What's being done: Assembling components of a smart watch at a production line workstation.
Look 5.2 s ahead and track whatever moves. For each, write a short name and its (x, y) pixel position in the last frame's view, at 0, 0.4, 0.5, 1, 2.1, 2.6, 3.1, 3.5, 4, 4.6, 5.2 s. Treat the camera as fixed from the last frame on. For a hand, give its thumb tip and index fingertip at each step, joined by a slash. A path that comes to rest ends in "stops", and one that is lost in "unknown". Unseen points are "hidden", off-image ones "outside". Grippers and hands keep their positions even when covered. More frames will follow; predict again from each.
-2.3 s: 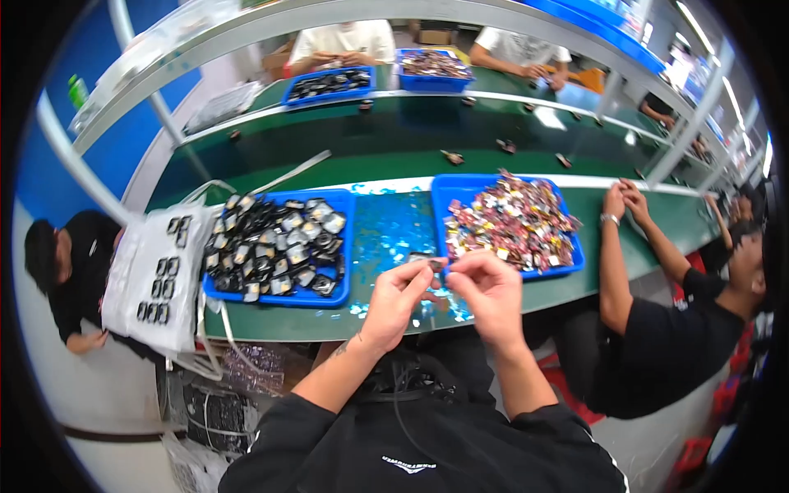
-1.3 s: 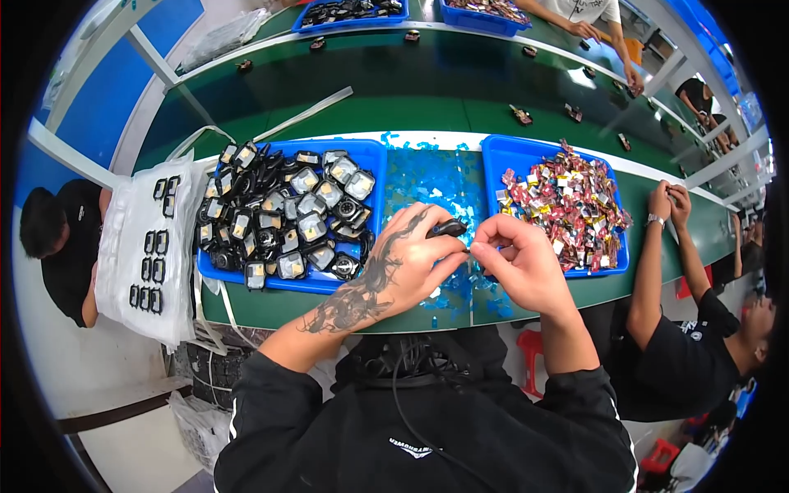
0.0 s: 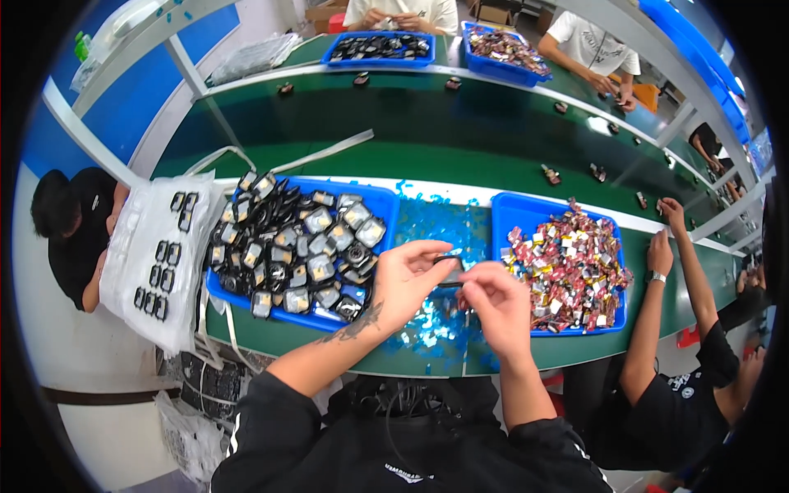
black smartwatch case: (449, 267) (453, 261) (450, 259) (453, 260) (459, 268) (458, 277) (461, 274) (466, 278) (455, 242) (502, 178) (502, 178)
red circuit board with battery: (465, 283) (465, 276) (460, 274) (449, 276) (464, 289) (463, 296) (468, 287) (465, 290) (461, 258) (508, 183) (508, 183)
black smartwatch case: hidden hidden hidden hidden hidden hidden hidden hidden hidden (396, 250) (436, 266)
left hand: (450, 264)/(450, 251) (447, 269)/(455, 247) (446, 271)/(452, 250) (452, 282)/(461, 261) (454, 305)/(473, 280) (453, 310)/(464, 292) (452, 305)/(465, 278) (456, 305)/(469, 283) (425, 275)/(431, 233) (403, 263)/(394, 258) (442, 263)/(446, 262)
right hand: (465, 288)/(461, 279) (477, 275)/(476, 265) (476, 279)/(475, 267) (465, 282)/(469, 276) (480, 296)/(480, 288) (478, 311)/(477, 304) (471, 300)/(485, 285) (470, 303)/(488, 272) (473, 249)/(478, 217) (461, 188)/(454, 201) (525, 232)/(532, 219)

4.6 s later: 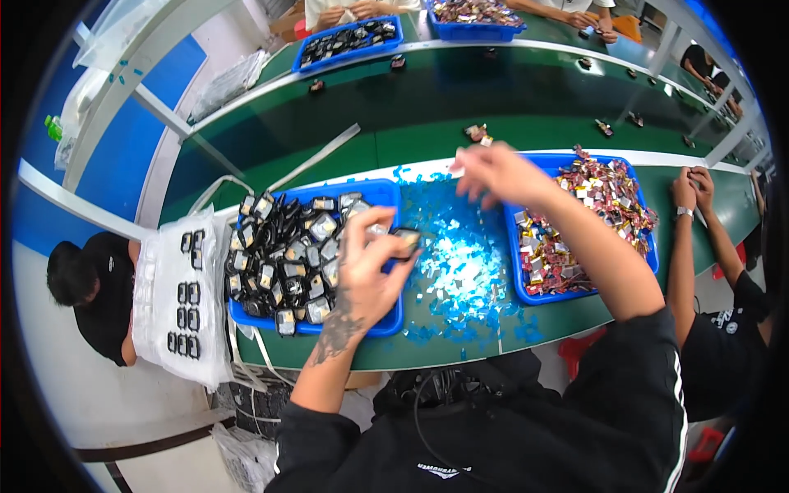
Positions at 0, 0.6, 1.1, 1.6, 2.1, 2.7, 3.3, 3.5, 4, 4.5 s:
black smartwatch case: (403, 242) (458, 242) (450, 232) (486, 224) (462, 249) (440, 280) (430, 259) (438, 261) (446, 258) (439, 257)
red circuit board with battery: hidden hidden (549, 200) (519, 241) (491, 263) (469, 282) (462, 267) (444, 279) (445, 274) (449, 275)
left hand: (414, 253)/(402, 251) (454, 244)/(458, 242) (459, 241)/(471, 235) (527, 265)/(527, 247) (496, 275)/(496, 264) (471, 284)/(473, 278) (457, 266)/(457, 229) (460, 273)/(458, 228) (468, 280)/(471, 241) (460, 271)/(462, 228)
right hand: (457, 162)/(454, 176) (536, 193)/(539, 177) (552, 198)/(554, 191) (550, 245)/(544, 236) (513, 253)/(515, 261) (486, 248)/(489, 249) (496, 257)/(491, 246) (478, 264)/(474, 250) (476, 268)/(477, 262) (489, 279)/(495, 259)

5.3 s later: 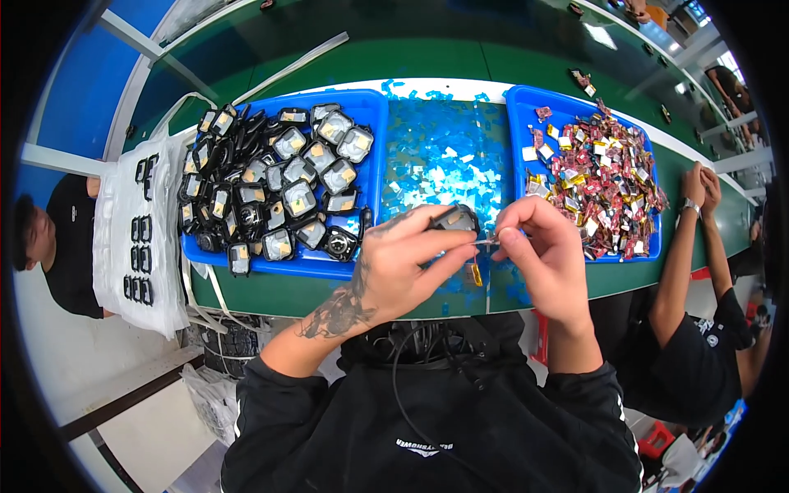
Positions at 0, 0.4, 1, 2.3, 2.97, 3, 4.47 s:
black smartwatch case: (456, 222) (457, 213) (448, 222) (494, 28) stops
red circuit board with battery: (483, 246) (466, 229) (457, 236) (486, 21) stops
black smartwatch case: hidden hidden hidden (413, 142) (441, 160) (445, 159) (452, 189)
red circuit board with battery: hidden hidden hidden (544, 125) (537, 163) (533, 167) (494, 223)
left hand: (459, 251)/(471, 234) (472, 245)/(479, 216) (473, 245)/(472, 192) (414, 130)/(414, 120) (459, 186)/(485, 163) (470, 193)/(496, 169) (479, 234)/(482, 217)
right hand: (494, 237)/(492, 235) (488, 232)/(502, 204) (493, 229)/(511, 201) (539, 120)/(548, 116) (555, 155)/(542, 150) (546, 167)/(531, 163) (499, 214)/(499, 220)

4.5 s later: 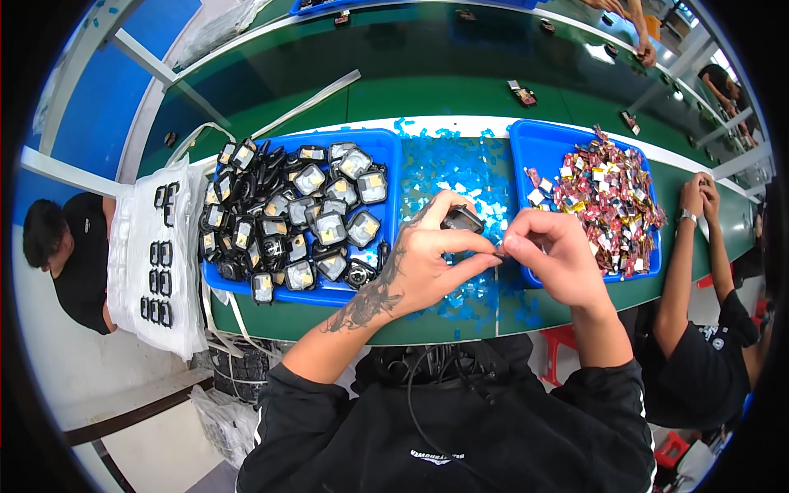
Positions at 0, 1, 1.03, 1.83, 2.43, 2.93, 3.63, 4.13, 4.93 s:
black smartwatch case: (462, 223) (443, 204) (445, 204) (468, 201) (476, 199) (477, 212) (480, 219) (483, 226) (486, 82)
red circuit board with battery: (501, 253) (479, 222) (480, 219) (464, 226) (477, 237) (494, 242) (493, 230) (492, 228) (481, 76)
left hand: (487, 263)/(490, 247) (476, 231)/(474, 219) (477, 232)/(475, 221) (475, 227)/(478, 185) (471, 221)/(470, 171) (474, 247)/(483, 225) (481, 246)/(477, 198) (487, 248)/(478, 205) (384, 202)/(377, 164)
right hand: (506, 244)/(506, 249) (492, 222)/(491, 210) (489, 226)/(488, 214) (482, 215)/(486, 211) (472, 252)/(486, 222) (514, 242)/(512, 232) (501, 236)/(521, 209) (502, 235)/(525, 217) (479, 92)/(493, 75)

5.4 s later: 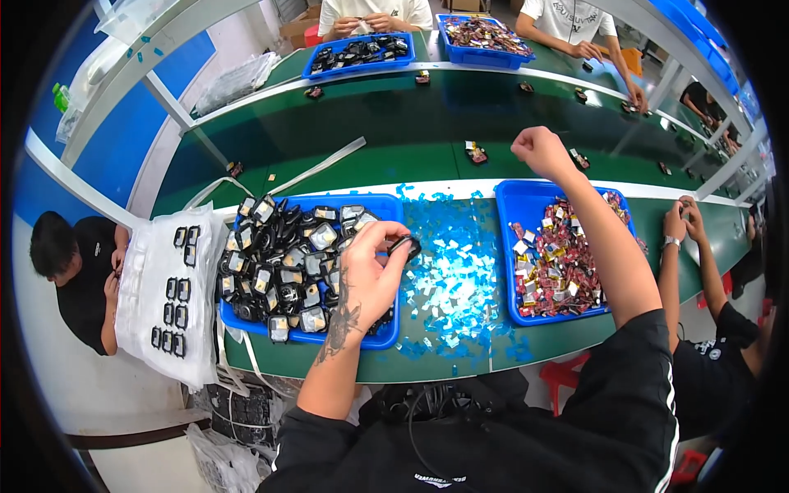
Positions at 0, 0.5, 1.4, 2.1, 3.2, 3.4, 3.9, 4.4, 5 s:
black smartwatch case: (404, 248) (428, 261) (461, 274) (444, 264) (469, 260) (467, 259) (471, 259) (482, 269) (471, 269)
red circuit board with battery: hidden hidden (490, 285) (470, 287) (469, 281) (462, 286) (470, 283) (482, 295) (486, 288)
left hand: (401, 244)/(401, 234) (422, 251)/(428, 239) (475, 298)/(492, 286) (474, 296)/(472, 283) (466, 275)/(472, 243) (465, 275)/(469, 245) (467, 278)/(472, 247) (468, 285)/(476, 250) (471, 290)/(483, 272)
right hand: (513, 149)/(516, 149) (517, 196)/(523, 194) (490, 277)/(485, 274) (485, 267)/(484, 260) (480, 277)/(481, 266) (479, 277)/(477, 263) (479, 271)/(481, 265) (484, 276)/(501, 253) (501, 292)/(500, 280)

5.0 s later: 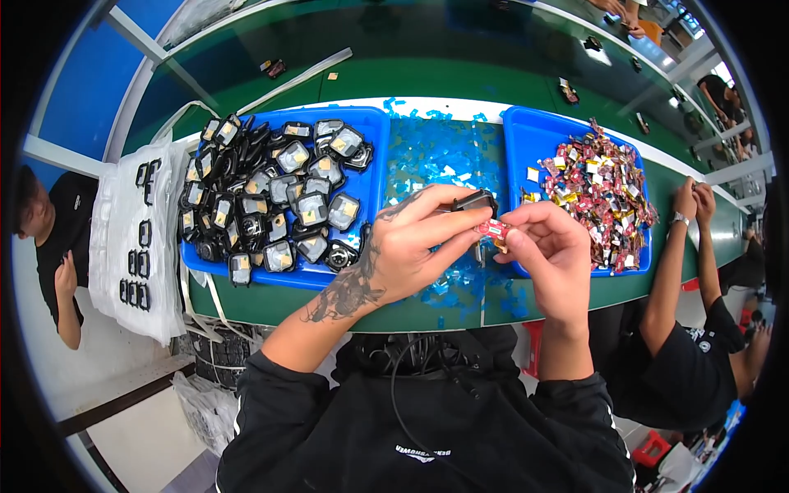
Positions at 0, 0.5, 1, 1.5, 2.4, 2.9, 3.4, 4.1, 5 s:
black smartwatch case: (476, 203) (480, 206) (481, 203) (468, 203) (500, 72) stops
red circuit board with battery: (494, 232) (483, 225) (479, 221) (453, 215) (492, 71) stops
black smartwatch case: hidden hidden hidden hidden (371, 157) (391, 179) (412, 178) (448, 208) (450, 190)
red circuit board with battery: hidden hidden hidden hidden hidden hidden (549, 180) (482, 242) (460, 222)
left hand: (470, 229)/(486, 208) (478, 239)/(487, 208) (476, 236)/(485, 196) (464, 229)/(469, 181) (363, 159)/(371, 132) (390, 172)/(398, 163) (422, 187)/(432, 150) (466, 252)/(472, 240) (446, 212)/(448, 156)
right hand: (507, 236)/(506, 221) (497, 228)/(517, 204) (493, 220)/(515, 209) (470, 224)/(484, 188) (396, 155)/(394, 131) (557, 179)/(563, 177) (560, 183)/(555, 176) (486, 226)/(484, 234) (465, 213)/(463, 194)

